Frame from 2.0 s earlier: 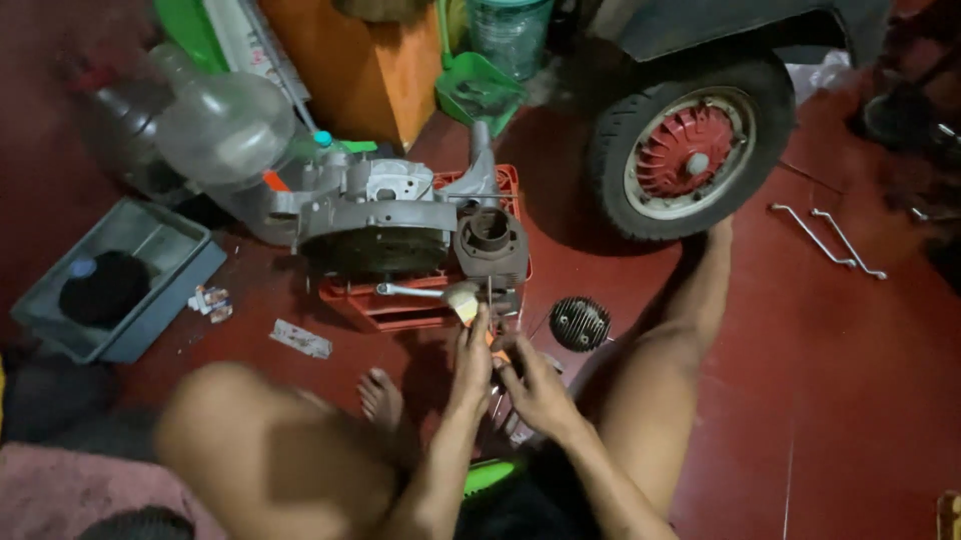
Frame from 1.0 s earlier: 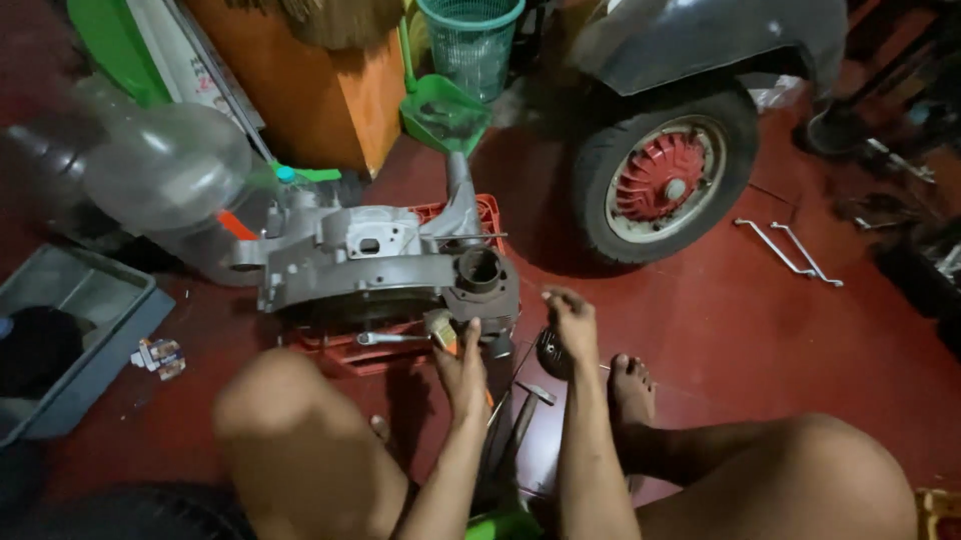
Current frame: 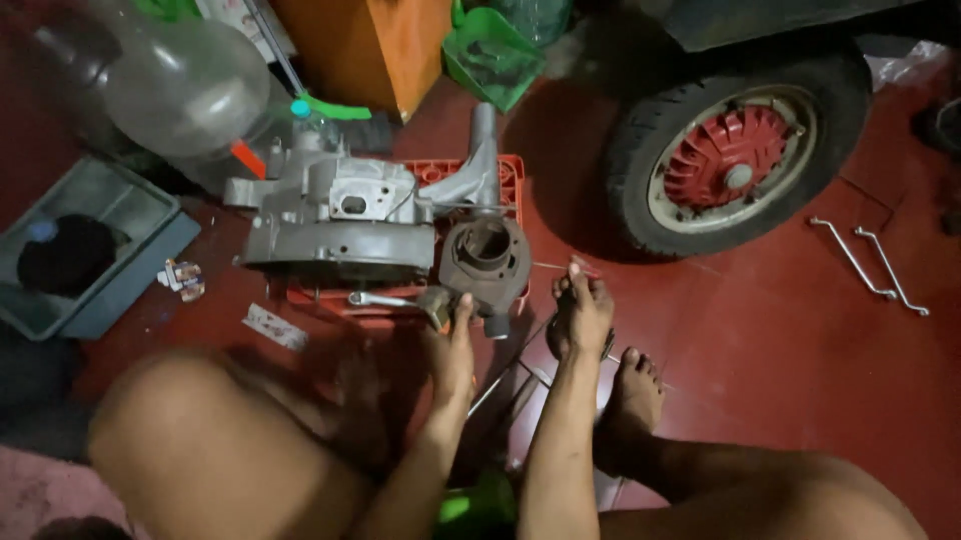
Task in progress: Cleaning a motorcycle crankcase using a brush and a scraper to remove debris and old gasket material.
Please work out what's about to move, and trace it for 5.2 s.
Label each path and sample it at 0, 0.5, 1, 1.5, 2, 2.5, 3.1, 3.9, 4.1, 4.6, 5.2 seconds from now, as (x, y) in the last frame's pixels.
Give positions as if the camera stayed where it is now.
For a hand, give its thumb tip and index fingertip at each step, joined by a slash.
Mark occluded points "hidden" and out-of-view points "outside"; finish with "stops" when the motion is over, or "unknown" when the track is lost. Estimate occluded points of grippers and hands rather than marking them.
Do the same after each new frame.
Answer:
thin metal scraper with red handle: (568, 270) (552, 278) (541, 279) (551, 277) (547, 285) (544, 289) (536, 294) (548, 268) (548, 276) (543, 289) (541, 285)
left hand: (469, 301)/(441, 298) (455, 281)/(457, 296) (451, 298)/(446, 301) (450, 298)/(449, 303) (448, 293)/(444, 293) (451, 297)/(453, 305) stops
right hand: (574, 265)/(575, 258) (546, 267)/(548, 277) (527, 272)/(528, 281) (551, 266)/(554, 279) (542, 274)/(547, 285) (544, 279)/(551, 292) (526, 281)/(535, 293) (552, 266)/(553, 261) (557, 282)/(554, 279) (543, 287)/(541, 288) (545, 285)/(543, 278)

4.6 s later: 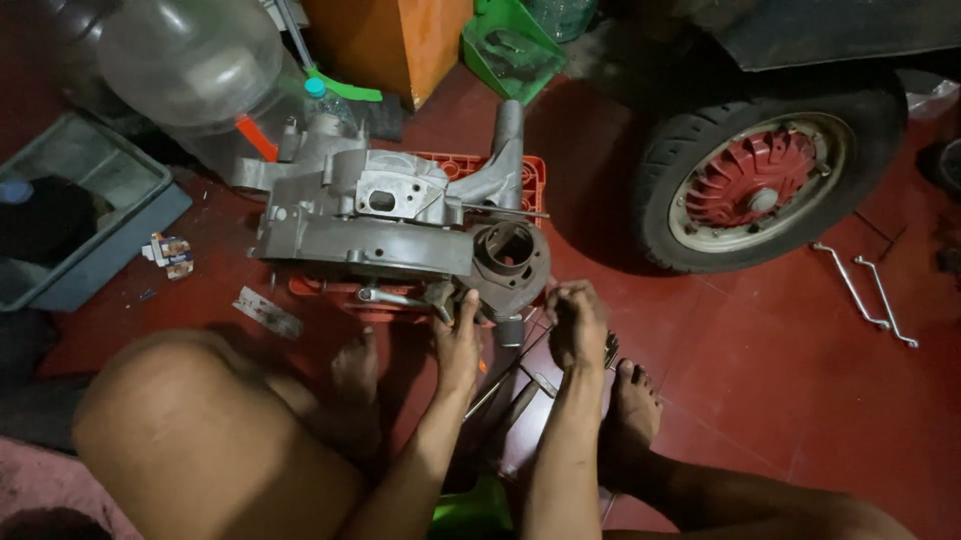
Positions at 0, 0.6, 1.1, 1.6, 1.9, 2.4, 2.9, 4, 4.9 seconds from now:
right hand: (563, 291)/(560, 292) (566, 289)/(563, 281) (565, 292)/(560, 290) (574, 290)/(568, 290) (569, 288)/(562, 286) (565, 290)/(556, 283) (572, 290)/(565, 295) (584, 280)/(582, 280) (558, 310)/(557, 321)

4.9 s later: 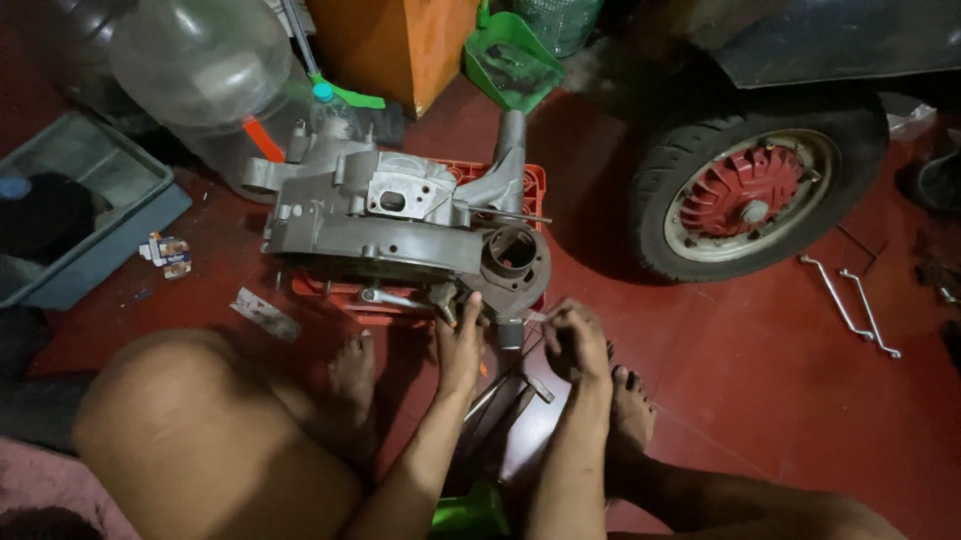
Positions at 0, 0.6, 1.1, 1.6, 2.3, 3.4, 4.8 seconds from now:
orange-handled paintbrush: (455, 324) (460, 343) (506, 345) (533, 318) (572, 273) (575, 298) (531, 355)
thin metal scraper with red handle: (556, 314) (590, 280) (494, 357) (494, 346) (462, 341) (445, 317) (446, 316)
left hand: (475, 296)/(470, 303) (481, 304)/(437, 326) (484, 323)/(496, 301) (477, 316)/(499, 291) (493, 318)/(480, 323) (471, 298)/(453, 301) (472, 299)/(459, 304)
right hand: (557, 316)/(555, 326) (593, 291)/(599, 286) (526, 366)/(523, 349) (508, 357)/(522, 339) (561, 297)/(577, 281) (575, 297)/(573, 297) (536, 356)/(535, 350)

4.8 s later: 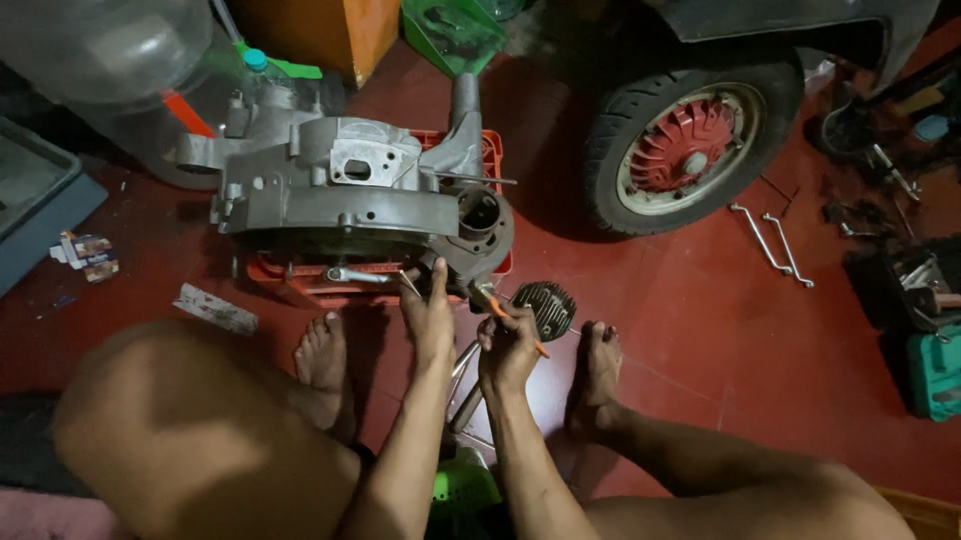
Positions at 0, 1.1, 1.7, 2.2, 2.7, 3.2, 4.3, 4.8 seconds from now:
orange-handled paintbrush: (503, 315) (568, 282) (542, 250) (546, 253) (544, 248) (481, 277) (482, 317) (459, 313)
thin metal scraper with red handle: (413, 287) (415, 291) (409, 286) (427, 302) (455, 311) hidden hidden (552, 239)
left hand: (439, 266)/(424, 274) (444, 270)/(427, 275) (435, 262)/(422, 265) (455, 280)/(443, 284) (487, 293)/(481, 290) (501, 317)/(491, 313) (474, 273)/(491, 261) (455, 277)/(454, 281)
right hand: (509, 316)/(507, 310) (571, 293)/(576, 283) (547, 258)/(542, 252) (543, 245)/(534, 254) (534, 254)/(526, 253) (480, 289)/(471, 282) (508, 302)/(504, 298) (552, 259)/(546, 239)

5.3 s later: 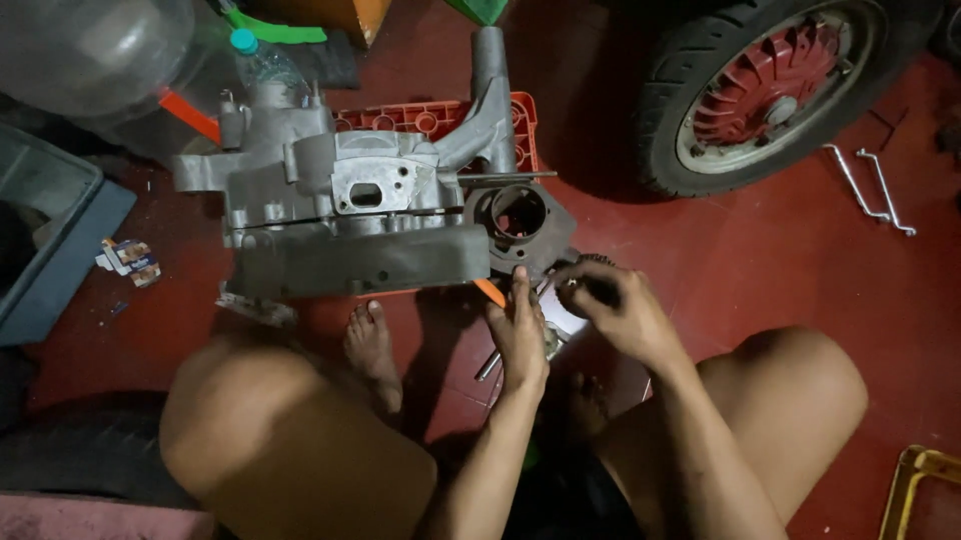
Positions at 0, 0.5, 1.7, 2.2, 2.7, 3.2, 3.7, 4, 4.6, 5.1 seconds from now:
thin metal scraper with red handle: (562, 278) (553, 293) (565, 258) (559, 275) (564, 267) (568, 260) (565, 268) (547, 284) (556, 278) (564, 271)
left hand: (518, 276)/(526, 302) (520, 266)/(519, 283) (521, 266)/(515, 277) (524, 268)/(526, 275) (519, 271)/(522, 283) (522, 265)/(522, 283) (523, 265)/(519, 278) (527, 263)/(523, 274) (522, 265)/(517, 274) (524, 267)/(512, 277)
right hand: (570, 298)/(560, 277) (562, 311)/(546, 290) (570, 270)/(562, 253) (561, 282)/(546, 265) (564, 280)/(554, 264) (572, 269)/(568, 255) (569, 283)/(560, 265) (554, 296)/(544, 278) (551, 292)/(542, 280) (557, 287)/(551, 273)

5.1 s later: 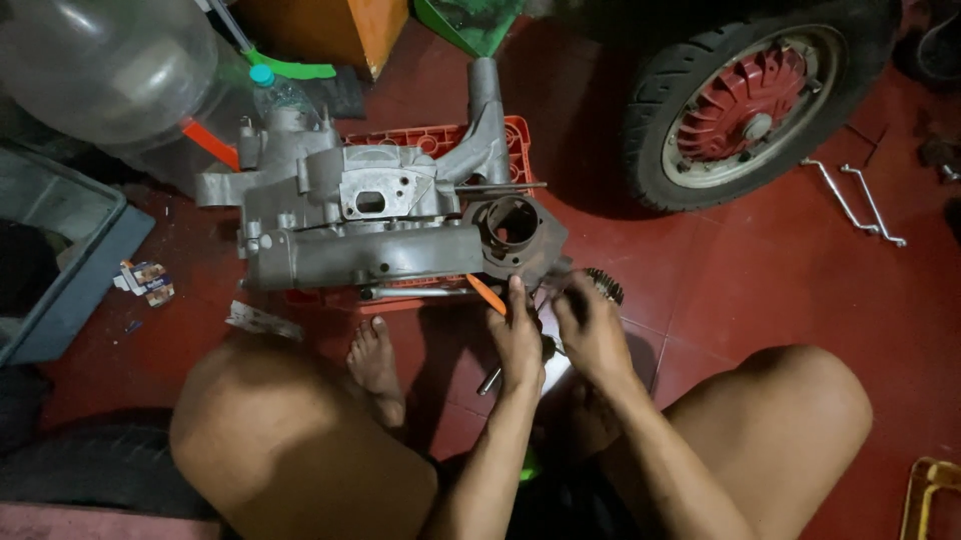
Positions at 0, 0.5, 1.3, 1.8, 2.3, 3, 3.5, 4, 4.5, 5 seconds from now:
orange-handled paintbrush: (509, 314) (508, 312) (514, 315) (514, 315) (513, 314) (512, 316) (515, 313) (528, 319) (552, 320) (711, 300)
thin metal scraper with red handle: (559, 283) (563, 274) (553, 299) (562, 287) (565, 281) (563, 285) (559, 284) (563, 301) (525, 353) hidden
left hand: (522, 281)/(511, 293) (516, 282)/(512, 292) (532, 286)/(526, 286) (527, 285)/(521, 289) (527, 287)/(523, 293) (524, 287)/(515, 292) (521, 289)/(521, 290) (549, 288)/(518, 302) (556, 305)/(531, 257) (556, 331)/(543, 262)
right hand: (553, 299)/(547, 286) (568, 290)/(565, 279) (548, 315)/(552, 294) (554, 303)/(549, 290) (563, 298)/(565, 284) (561, 300)/(560, 288) (564, 299)/(562, 290) (576, 312)/(565, 303) (567, 319)/(560, 300) (744, 275)/(740, 285)

